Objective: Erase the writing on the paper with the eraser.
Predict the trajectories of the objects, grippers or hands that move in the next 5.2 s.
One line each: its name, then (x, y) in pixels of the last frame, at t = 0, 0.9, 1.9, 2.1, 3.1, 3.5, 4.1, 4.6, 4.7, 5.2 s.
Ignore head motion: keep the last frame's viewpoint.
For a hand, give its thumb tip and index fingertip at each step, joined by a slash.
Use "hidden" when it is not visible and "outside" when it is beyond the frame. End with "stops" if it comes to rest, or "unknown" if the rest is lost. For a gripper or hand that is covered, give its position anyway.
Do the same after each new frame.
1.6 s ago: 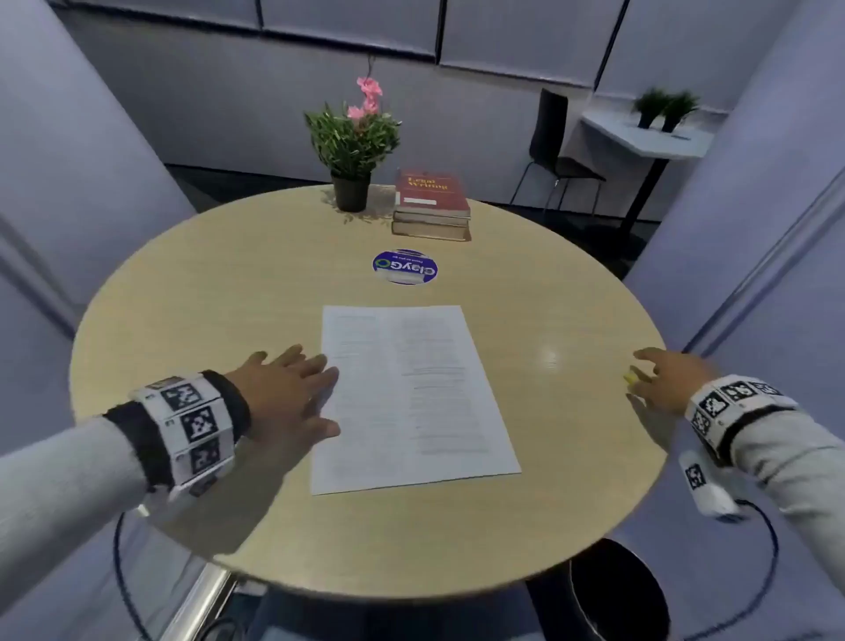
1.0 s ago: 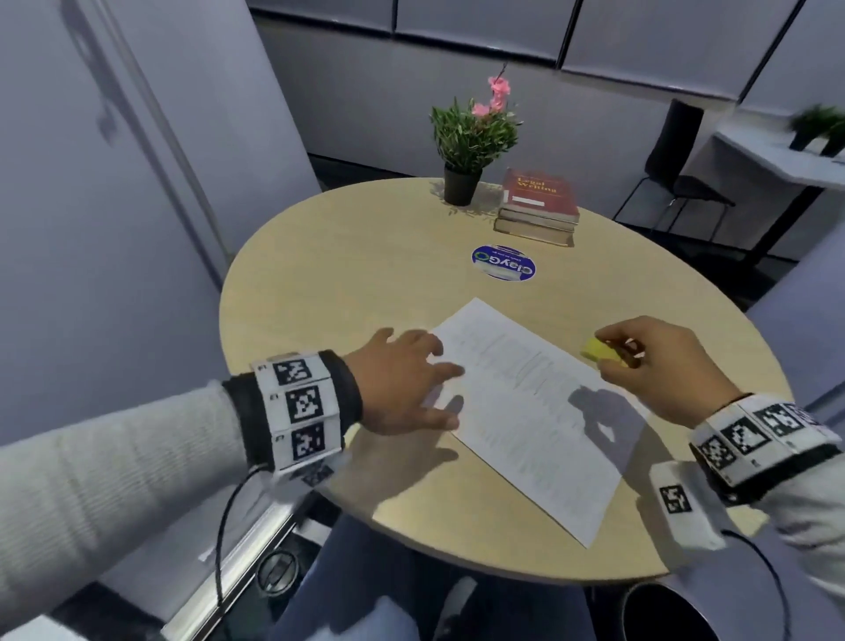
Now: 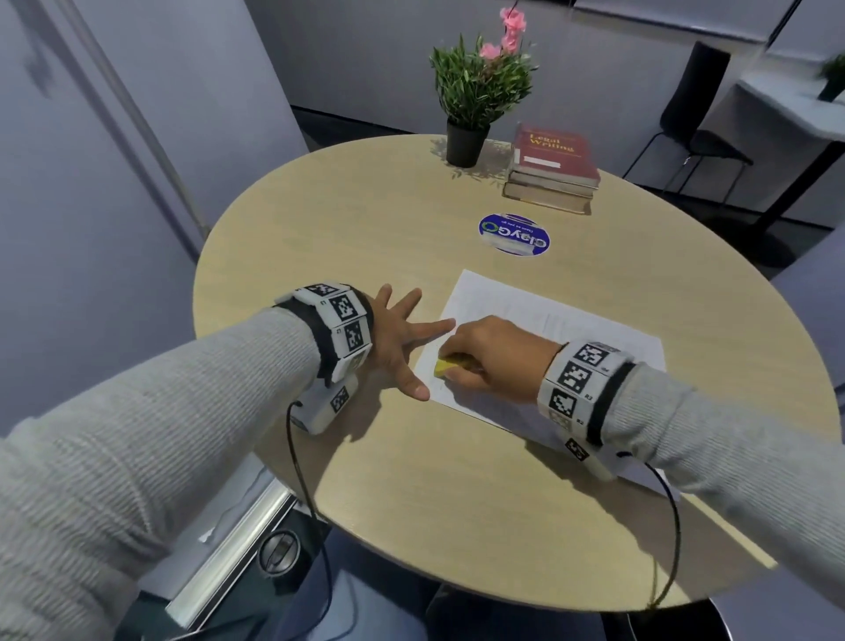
small yellow eraser: (449, 366) (438, 386) (451, 354) (444, 367) (466, 357) (441, 379) (491, 347) (452, 380) (466, 349) (461, 369)
left hand: (427, 399)/(452, 319) (426, 403)/(451, 321) (427, 404)/(453, 321) (426, 404)/(454, 320) (427, 403)/(452, 320) (425, 403)/(452, 320) (439, 383)/(463, 301) (435, 400)/(467, 318) (444, 408)/(476, 322) (446, 413)/(468, 322)
right hand: (446, 371)/(451, 369) (437, 395)/(453, 398) (451, 360)/(459, 361) (445, 373)/(455, 374) (459, 361)/(466, 361) (440, 383)/(448, 385) (489, 349)/(487, 343) (455, 378)/(453, 375) (467, 350)/(461, 346) (462, 372)/(461, 373)

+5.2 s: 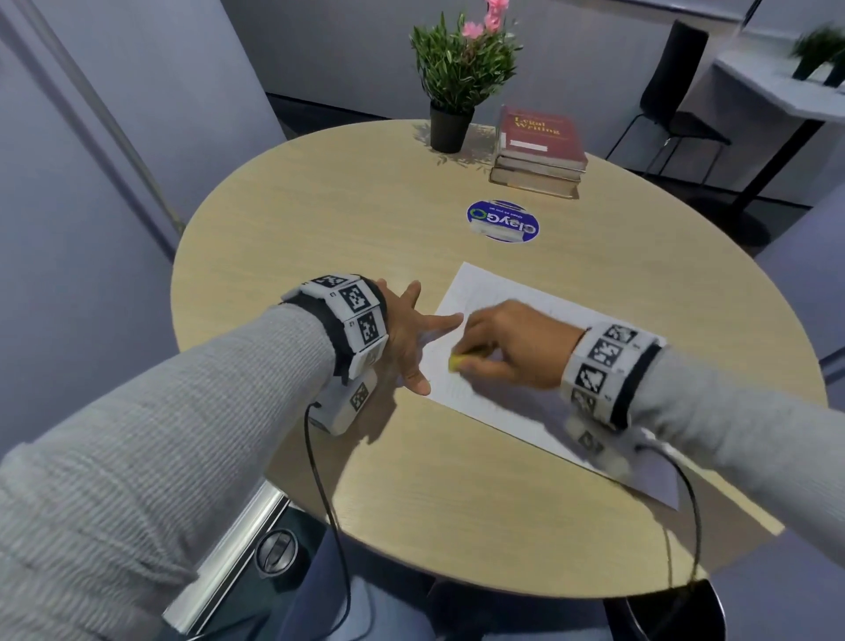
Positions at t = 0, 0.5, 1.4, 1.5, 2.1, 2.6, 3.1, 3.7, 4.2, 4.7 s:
small yellow eraser: (457, 362) (451, 395) (451, 389) (458, 359) (436, 384) (490, 353) (483, 350) (483, 354) (477, 383) (477, 403)
left hand: (443, 408)/(461, 314) (433, 398)/(459, 308) (431, 399)/(462, 311) (436, 401)/(467, 311) (428, 401)/(467, 317) (448, 391)/(482, 300) (458, 419)/(495, 321) (457, 427)/(490, 329) unknown
right hand: (458, 365)/(457, 366) (453, 404)/(452, 404) (454, 393)/(460, 399) (456, 362)/(461, 369) (447, 380)/(454, 384) (488, 357)/(483, 353) (481, 355)/(477, 352) (482, 358)/(480, 361) (478, 388)/(475, 392) (480, 401)/(475, 404)

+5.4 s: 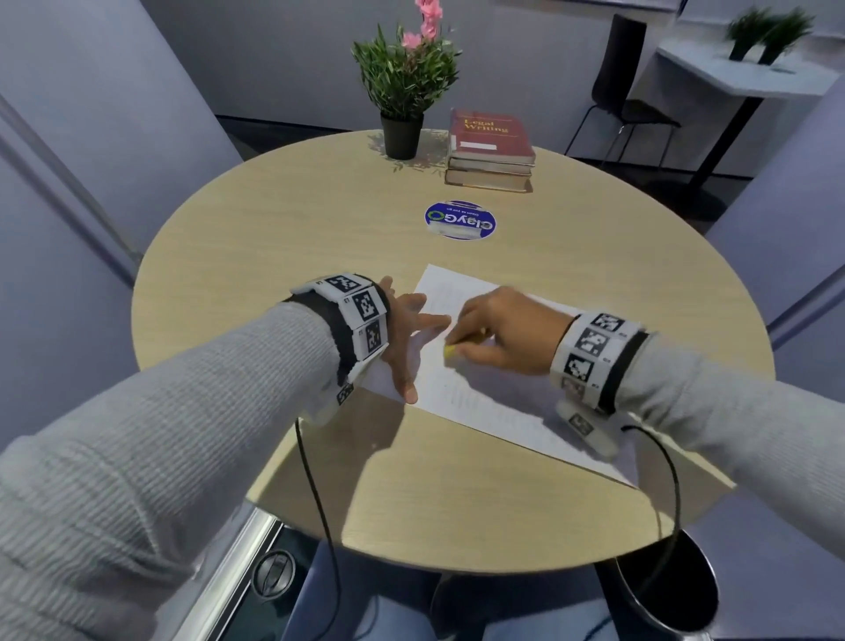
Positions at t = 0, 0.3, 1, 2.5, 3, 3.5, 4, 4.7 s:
small yellow eraser: (450, 352) (465, 352) (456, 360) (469, 359) (476, 355) (463, 377) (459, 413) (467, 391)
left hand: (420, 397)/(453, 314) (434, 404)/(477, 319) unknown
right hand: (455, 355)/(448, 355) (468, 355)/(460, 351) (458, 359)/(456, 363) (469, 363)/(469, 364) (479, 362)/(476, 362) (466, 381)/(476, 387) (467, 416)/(474, 422) (470, 398)/(472, 401)

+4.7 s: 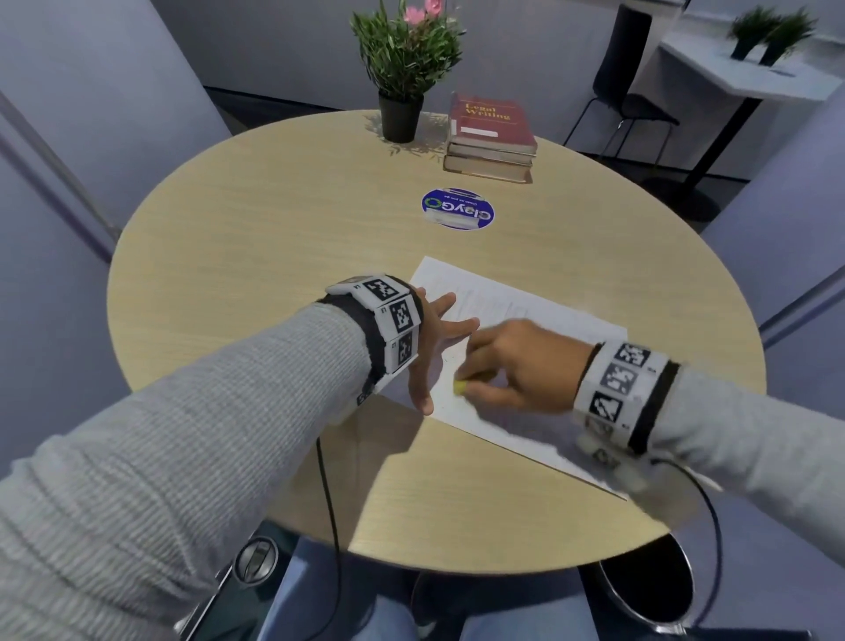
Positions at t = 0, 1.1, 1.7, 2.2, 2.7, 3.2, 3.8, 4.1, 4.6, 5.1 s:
small yellow eraser: (461, 387) (476, 370) (468, 412) (494, 355) (470, 410) (491, 367) (476, 416) (474, 429) (503, 372) (503, 371)
left hand: (428, 411)/(477, 315) (437, 413)/(482, 314) (432, 420)/(481, 318) (469, 443)/(486, 320) (445, 425)/(484, 319) (442, 427)/(484, 321) (442, 424)/(484, 319) (440, 426)/(483, 322) (440, 423)/(483, 321) (460, 430)/(516, 332)
right hand: (464, 395)/(465, 397) (479, 377)/(475, 379) (473, 416)/(471, 418) (496, 357)/(490, 355) (476, 415)/(478, 419) (490, 372)/(487, 375) (478, 423)/(475, 426) (479, 434)/(477, 439) (503, 378)/(497, 379) (508, 372)/(507, 374)

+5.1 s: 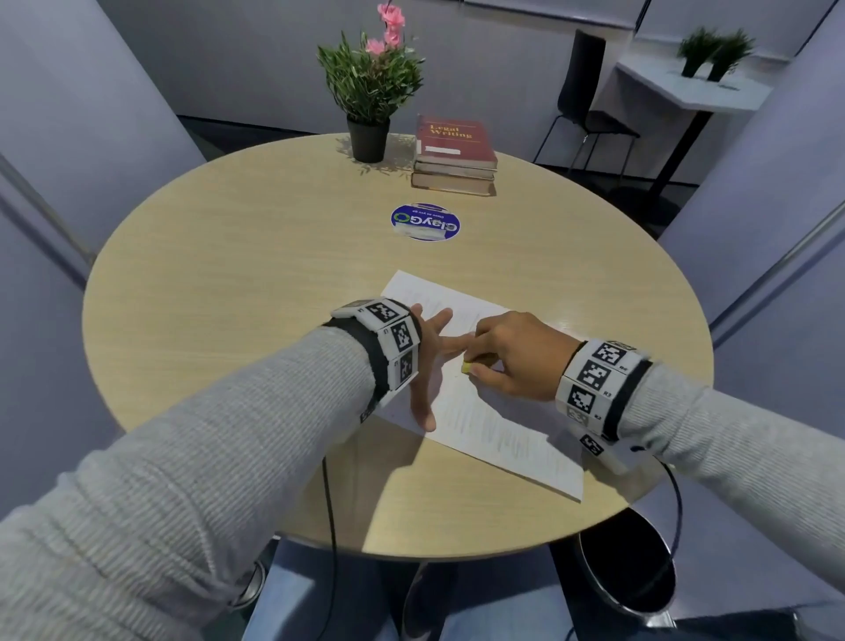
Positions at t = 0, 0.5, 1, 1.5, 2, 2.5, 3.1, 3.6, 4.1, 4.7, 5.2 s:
small yellow eraser: (467, 369) (449, 430) (466, 383) (459, 409) (456, 418) (479, 374) (465, 421) (480, 382) (462, 445) (482, 388) (474, 440)
left hand: (429, 427)/(480, 333) (429, 435)/(474, 332) (428, 432)/(476, 332) (429, 431)/(474, 331) (430, 432)/(473, 332) (477, 446)/(468, 338) (466, 430)/(472, 332) (501, 400)/(466, 344) (436, 434)/(476, 340) (440, 425)/(474, 337) (435, 438)/(480, 336)
right hand: (471, 369)/(472, 372) (456, 437)/(459, 441) (468, 388)/(467, 393) (461, 413)/(464, 418) (460, 423)/(456, 423) (481, 380)/(479, 380) (469, 426)/(467, 427) (482, 385)/(483, 389) (468, 453)/(466, 453) (483, 392)/(482, 393) (476, 445)/(472, 447)

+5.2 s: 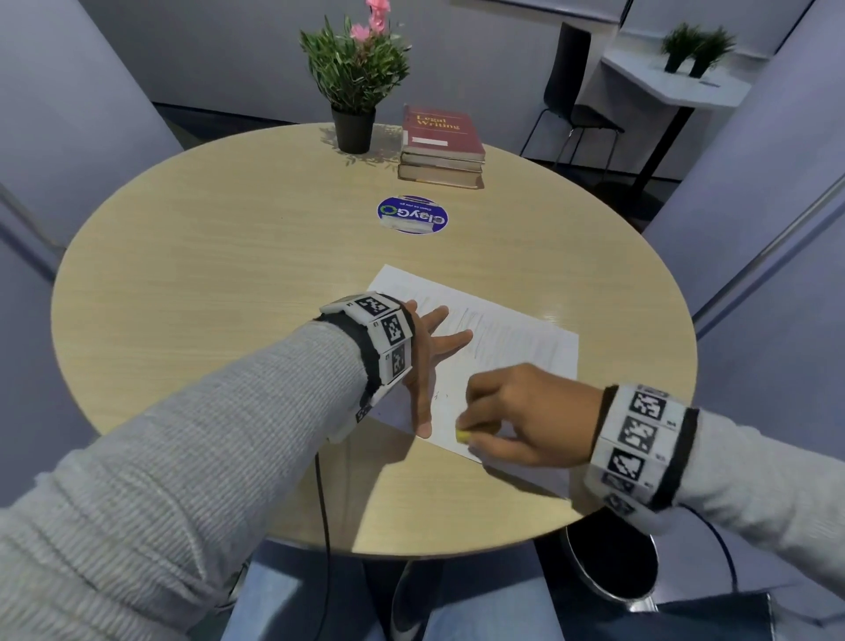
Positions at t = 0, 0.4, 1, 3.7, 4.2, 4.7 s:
small yellow eraser: (463, 435) (482, 375) (492, 373) (477, 430) (494, 403) (506, 376)
left hand: (424, 434)/(469, 330) (434, 415)/(472, 329) (437, 435)/(481, 329) unknown
right hand: (466, 440)/(462, 441) (486, 378)/(479, 376) (489, 379)/(484, 378) (483, 433)/(479, 434) (495, 405)/(489, 406) (510, 379)/(508, 383)

